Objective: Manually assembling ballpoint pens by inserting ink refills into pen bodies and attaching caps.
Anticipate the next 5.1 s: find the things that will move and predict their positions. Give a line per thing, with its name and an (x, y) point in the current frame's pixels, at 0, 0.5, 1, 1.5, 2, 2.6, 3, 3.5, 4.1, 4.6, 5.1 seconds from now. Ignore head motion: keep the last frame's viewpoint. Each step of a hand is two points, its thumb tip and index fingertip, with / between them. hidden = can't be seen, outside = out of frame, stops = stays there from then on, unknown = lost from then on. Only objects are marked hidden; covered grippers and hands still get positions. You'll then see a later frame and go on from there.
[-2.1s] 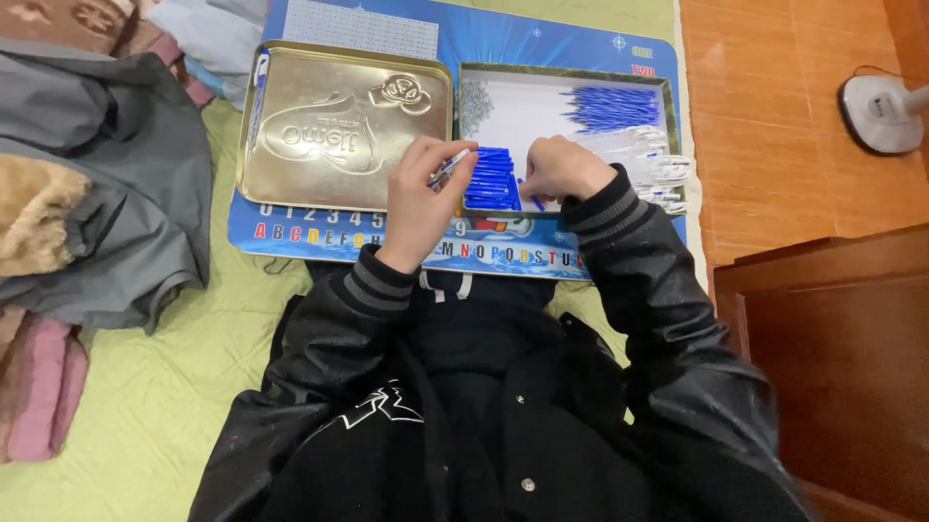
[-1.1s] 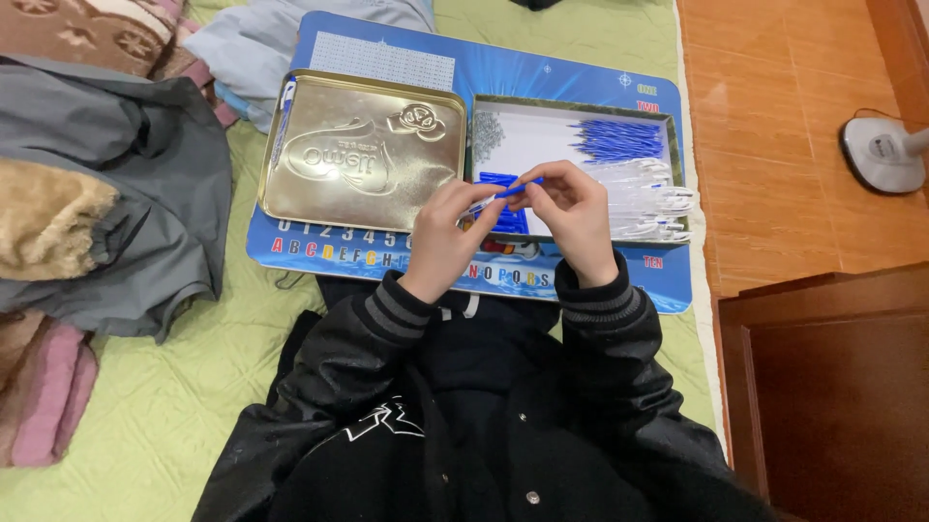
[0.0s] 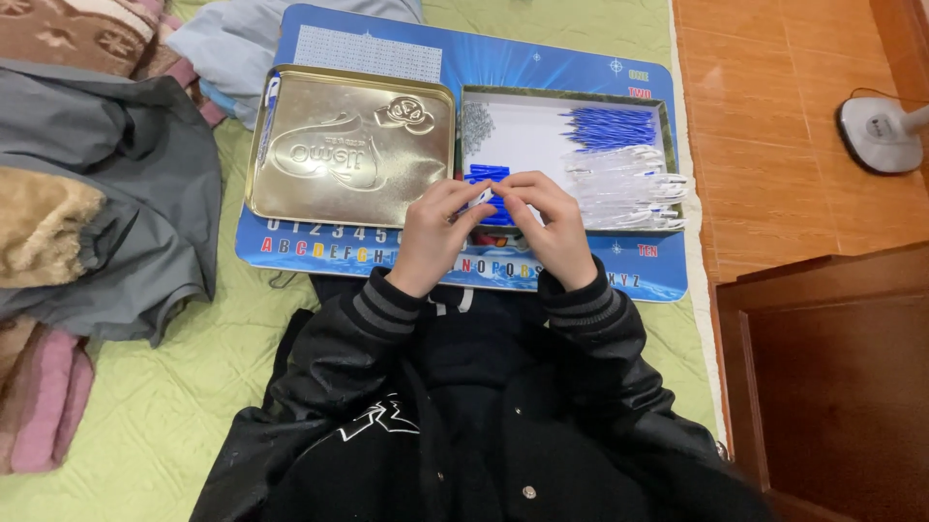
clear pen barrel with white clip: (470, 203) (472, 198) (287, 103) (278, 102) (275, 111) (270, 123) stops
clear pen barrel with white clip: hidden hidden hidden hidden (633, 157) (594, 126) (428, 124) (421, 137) (457, 155) (463, 183) (469, 187)
small metal spring: hidden hidden hidden hidden hidden hidden hidden (497, 117) (500, 95) (487, 164) hidden
left hand: (493, 206)/(492, 182) (491, 197)/(490, 182) (309, 87)/(285, 79) (283, 81)/(264, 83) (321, 49)/(304, 71) (472, 99)/(469, 85) (410, 151)/(426, 125) (408, 159)/(414, 140) (442, 184)/(455, 144) (465, 187)/(469, 169) (468, 192)/(475, 175)
right hand: (509, 193)/(493, 188) (548, 208)/(565, 119) (543, 178)/(558, 131) (623, 161)/(619, 141) (624, 152)/(621, 150) (591, 127)/(591, 124) (510, 119)/(508, 119) (508, 113)/(501, 118) (514, 112)/(502, 105) (499, 169)/(488, 159) (514, 168)/(505, 147)

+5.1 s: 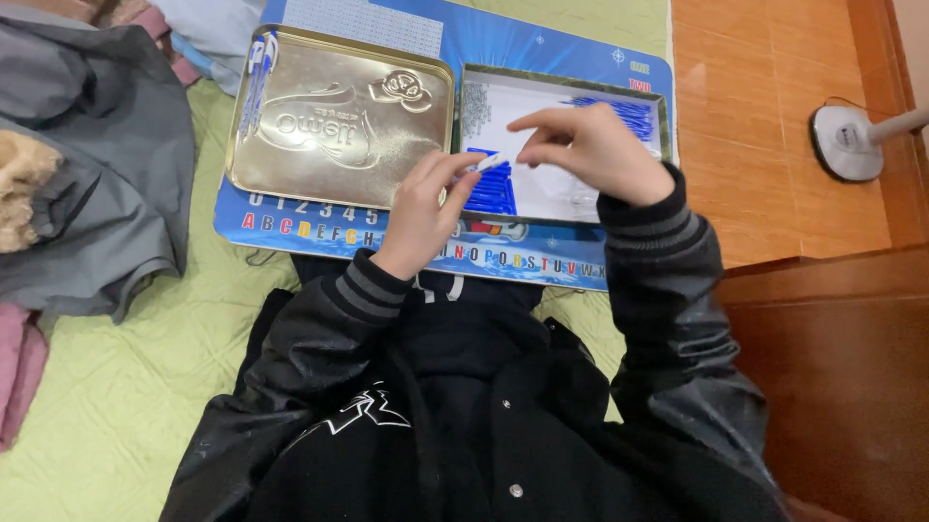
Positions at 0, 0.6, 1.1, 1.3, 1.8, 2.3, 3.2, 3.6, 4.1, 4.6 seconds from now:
clear pen barrel with white clip: (476, 170) (458, 162) (457, 133) (475, 157) (480, 176) (434, 156) (450, 167) (465, 182) (461, 182) (467, 187)
blue ink refill: hidden (598, 105) (633, 41) (590, 115) (551, 128) (452, 141) hidden hidden hidden hidden
blue pen plunger: hidden hidden hidden hidden hidden hidden (493, 130) (515, 161) (510, 167) (509, 171)
left hand: (475, 175)/(484, 158) (458, 162)/(466, 151) (466, 142)/(475, 104) (489, 155)/(503, 134) (506, 169)/(510, 159) (457, 145)/(463, 132) (476, 158)/(482, 147) (492, 175)/(497, 165) (486, 175)/(490, 158) (493, 182)/(496, 169)
right hand: (524, 153)/(516, 129) (606, 101)/(616, 112) (633, 54)/(623, 40) (574, 110)/(573, 98) (517, 141)/(526, 127) (517, 125)/(518, 138) (501, 147)/(497, 117) (503, 165)/(505, 153) (501, 170)/(500, 159) (504, 177)/(501, 160)

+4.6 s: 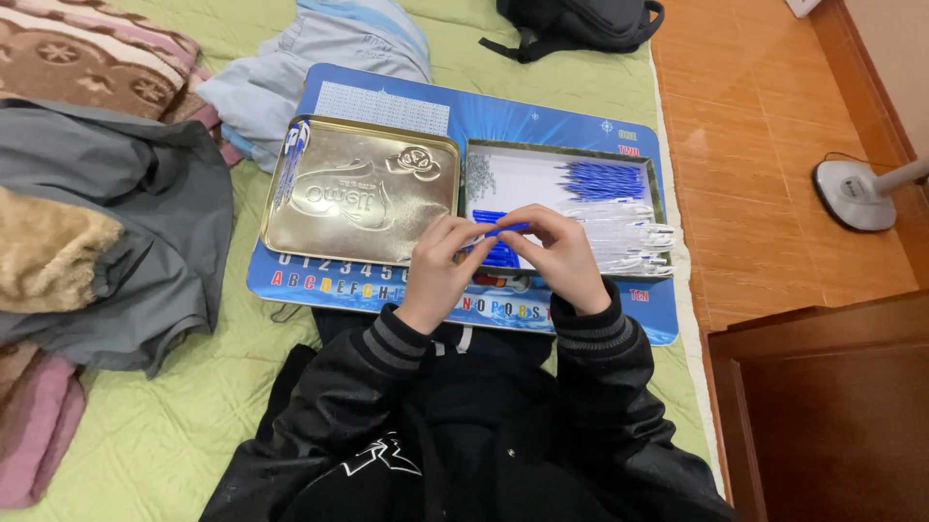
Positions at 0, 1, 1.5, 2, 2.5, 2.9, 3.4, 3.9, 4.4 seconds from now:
clear pen barrel with white clip: (470, 244) (483, 242) (488, 238) (504, 260) (301, 139) (305, 142) (309, 151) (309, 150) (306, 162)
clear pen barrel with white clip: hidden hidden hidden hidden hidden hidden hidden (613, 245) (599, 220)
left hand: (493, 239)/(495, 228) (491, 244)/(497, 222) (490, 243)/(497, 217) (508, 259)/(518, 245) (305, 128)/(304, 142) (315, 129)/(297, 133) (310, 124)/(293, 134) (309, 119)/(292, 132) (503, 200)/(507, 189)
right hand: (503, 234)/(499, 220) (513, 227)/(512, 216) (526, 223)/(510, 213) (537, 264)/(548, 175) (614, 210)/(632, 171) (609, 209)/(622, 175) (631, 221)/(624, 214) (614, 246)/(614, 238) (611, 202)/(618, 180)

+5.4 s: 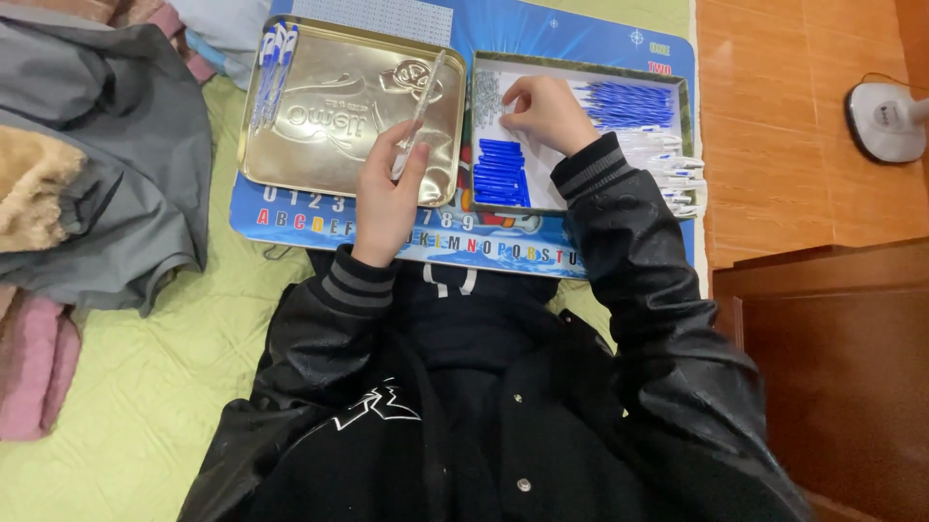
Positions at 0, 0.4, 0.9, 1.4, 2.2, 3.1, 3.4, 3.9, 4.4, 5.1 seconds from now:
clear pen barrel with white clip: (418, 116) (410, 104) (423, 104) (439, 141) (439, 162) (470, 190) (464, 187) (468, 193) (467, 188) (450, 171)
small metal spring: hidden (511, 117) (520, 110) (557, 33) (549, 2) (497, 179) (493, 173) (493, 182) hidden hidden
left hand: (423, 146)/(419, 123) (407, 146)/(409, 132) (425, 151)/(415, 132) (427, 155)/(423, 141) (451, 171)/(445, 140) (490, 186)/(497, 178) (490, 183)/(493, 171) (491, 190)/(489, 176) (491, 186)/(491, 173) (460, 171)/(469, 141)
right hand: (500, 120)/(503, 109) (512, 123)/(512, 115) (525, 108)/(522, 72) (562, 32)/outside (562, 4)/outside (503, 185)/(495, 174) (498, 177)/(490, 172) (496, 180)/(492, 178) (562, 97)/(575, 106) (625, 77)/(629, 74)

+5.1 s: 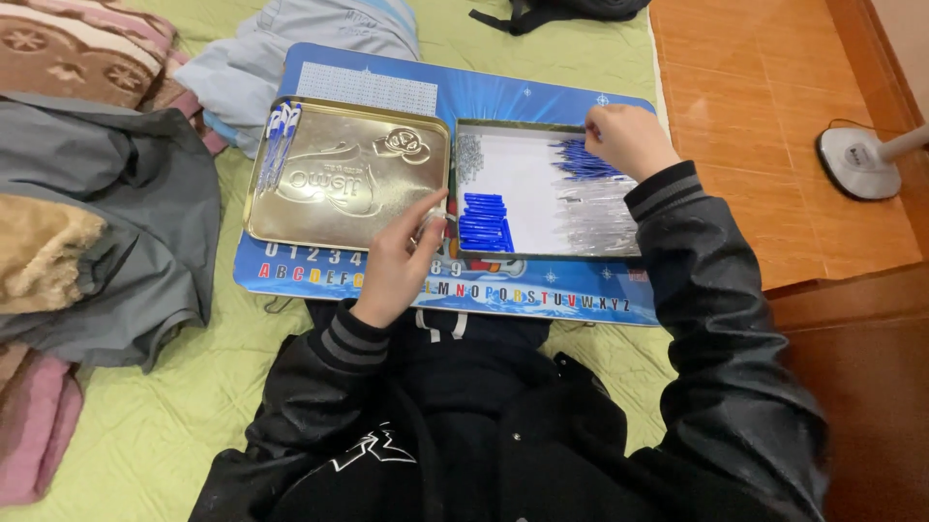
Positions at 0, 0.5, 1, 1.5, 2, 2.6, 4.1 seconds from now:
clear pen barrel with white clip: (433, 220) (468, 242) (453, 240) (441, 236) (450, 237) (439, 238) (462, 255)
blue ink refill: (589, 142) (524, 238) (531, 222) (508, 206) (509, 204) hidden hidden
blue pen plunger: hidden hidden hidden hidden hidden (490, 214) (501, 236)
left hand: (441, 220)/(449, 194) (490, 238)/(499, 230) (473, 235)/(476, 232) (463, 229)/(469, 220) (471, 231)/(477, 221) (461, 227)/(467, 219) (490, 249)/(493, 239)
right hand: (592, 133)/(595, 130) (506, 240)/(502, 239) (534, 223)/(526, 222) (513, 204)/(507, 205) (512, 200)/(502, 197) (493, 216)/(497, 212) (515, 231)/(515, 217)

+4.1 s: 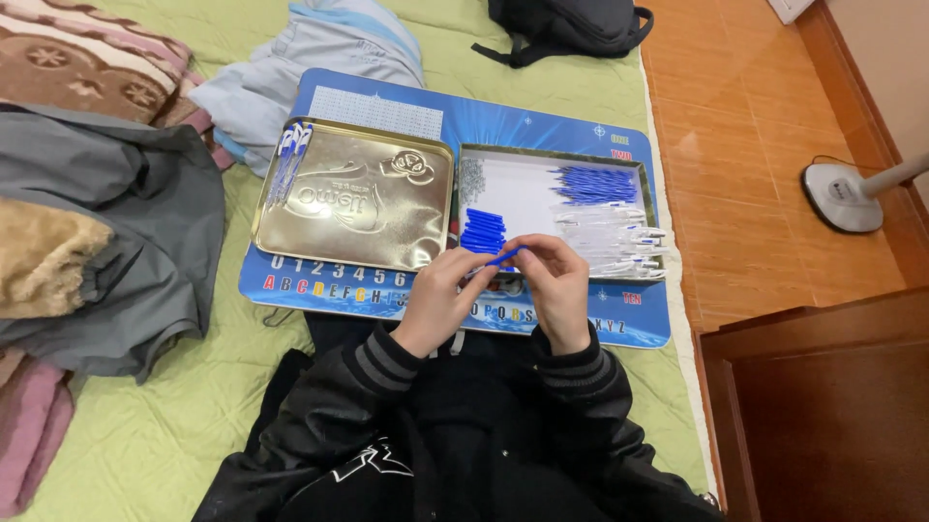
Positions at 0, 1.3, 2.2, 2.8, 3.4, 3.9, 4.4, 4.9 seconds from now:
clear pen barrel with white clip: (467, 274) (475, 276) (472, 213) (442, 225) (477, 256) (287, 155) (288, 160) (314, 147)
blue pen plunger: (505, 257) (517, 261) (517, 189) (493, 207) (382, 153) (317, 122) hidden hidden
left hand: (495, 269)/(498, 259) (497, 272)/(502, 260) (488, 213)/(493, 191) (483, 212)/(488, 197) (500, 253)/(506, 239) (316, 134)/(307, 147) (321, 140)/(288, 119) (318, 139)/(287, 119)
right hand: (519, 252)/(519, 239) (516, 258)/(513, 251) (532, 177)/(541, 169) (501, 203)/(490, 205) (508, 257)/(520, 172) (558, 216)/(583, 171) (574, 216)/(575, 183) (601, 217)/(600, 214)

